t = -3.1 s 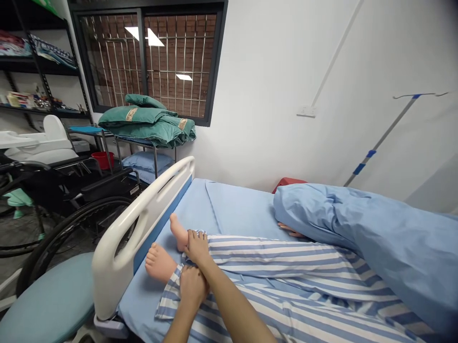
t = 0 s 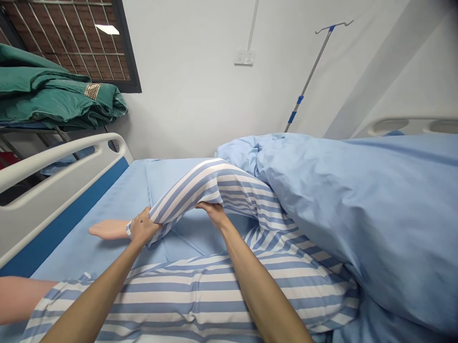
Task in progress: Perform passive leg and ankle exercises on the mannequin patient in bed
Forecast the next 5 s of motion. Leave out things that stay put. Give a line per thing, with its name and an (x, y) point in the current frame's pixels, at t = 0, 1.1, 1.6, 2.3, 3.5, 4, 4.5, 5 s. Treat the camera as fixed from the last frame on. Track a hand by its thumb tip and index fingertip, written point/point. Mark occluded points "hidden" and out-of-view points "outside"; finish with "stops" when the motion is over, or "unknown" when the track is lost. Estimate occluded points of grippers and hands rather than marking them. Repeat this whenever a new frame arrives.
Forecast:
mannequin leg in striped pajamas: (203, 180) (194, 191) (204, 180) (185, 207) (205, 179) (194, 197) (188, 208) (183, 213)
left hand: (160, 221)/(153, 214) (121, 213)/(119, 204) (161, 221)/(154, 211) (103, 211)/(109, 200) (159, 222)/(152, 213) (121, 225)/(119, 218) (116, 228)/(115, 221) (120, 224)/(117, 218)
right hand: (198, 203)/(198, 204) (183, 209)/(183, 209) (197, 201)/(197, 199) (178, 225)/(177, 226) (202, 202)/(204, 202) (185, 218)/(187, 218) (179, 225)/(176, 223) (177, 229)/(178, 229)

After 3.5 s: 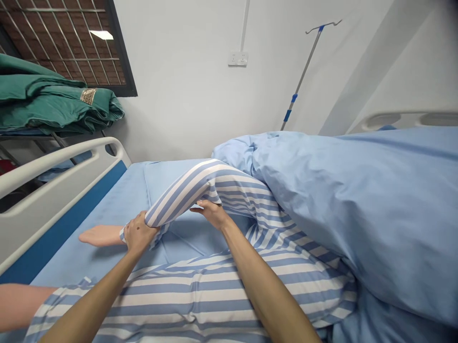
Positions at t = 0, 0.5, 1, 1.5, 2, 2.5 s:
mannequin leg in striped pajamas: (202, 179) (192, 197) (185, 208) (180, 214) (175, 219) (164, 226)
left hand: (158, 223)/(151, 215) (120, 228)/(118, 221) (116, 232)/(115, 224) (120, 227)/(117, 221) (117, 224)/(118, 219) (117, 227)/(120, 219)
right hand: (200, 202)/(202, 202) (184, 218)/(185, 219) (178, 226)/(175, 224) (176, 230)/(177, 230) (172, 244)/(171, 240) (170, 218)/(170, 217)

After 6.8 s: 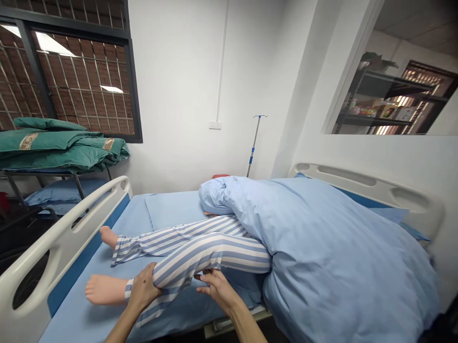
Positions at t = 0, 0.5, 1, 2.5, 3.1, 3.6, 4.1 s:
mannequin leg in striped pajamas: (204, 252) (204, 253) (203, 263) (204, 254) (203, 263) (186, 280) (199, 263)
left hand: (153, 288)/(157, 265) (160, 289)/(162, 264) (133, 296)/(143, 273) (156, 288)/(159, 273) (141, 294)/(148, 274) (110, 297)/(129, 276) (135, 289)/(143, 268)
right hand: (202, 278)/(200, 266) (203, 277)/(202, 265) (199, 285)/(198, 280) (202, 277)/(200, 264) (200, 286)/(199, 282) (186, 299)/(185, 296) (199, 288)/(197, 282)

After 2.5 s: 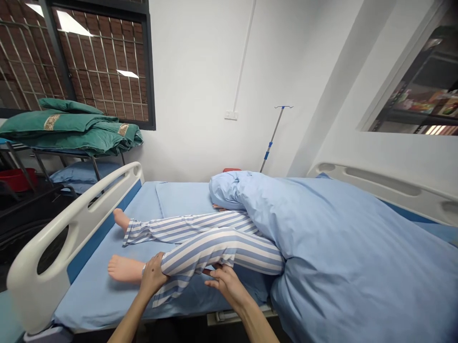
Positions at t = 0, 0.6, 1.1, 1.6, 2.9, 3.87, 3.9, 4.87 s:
mannequin leg in striped pajamas: (213, 247) (212, 256) (194, 270) (207, 256) (202, 265) (191, 267) stops
left hand: (164, 272)/(167, 258) (149, 276)/(156, 258) (121, 276)/(138, 259) (144, 271)/(152, 252) (132, 283)/(143, 265) (114, 278)/(129, 262) (114, 278)/(129, 262) (114, 272)/(128, 261)
right hand: (211, 271)/(209, 257) (208, 280)/(208, 275) (193, 289)/(192, 285) (208, 281)/(206, 275) (203, 270)/(196, 270) (187, 275)/(187, 276) (186, 275)/(187, 276) unknown

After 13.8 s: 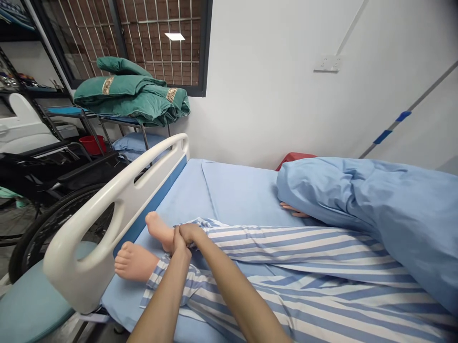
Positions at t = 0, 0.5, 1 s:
left hand: (130, 248)/(131, 242) (128, 250)/(136, 250) (126, 251)/(137, 246)
right hand: (184, 244)/(181, 239) (179, 236)/(175, 231) (185, 245)/(181, 240)

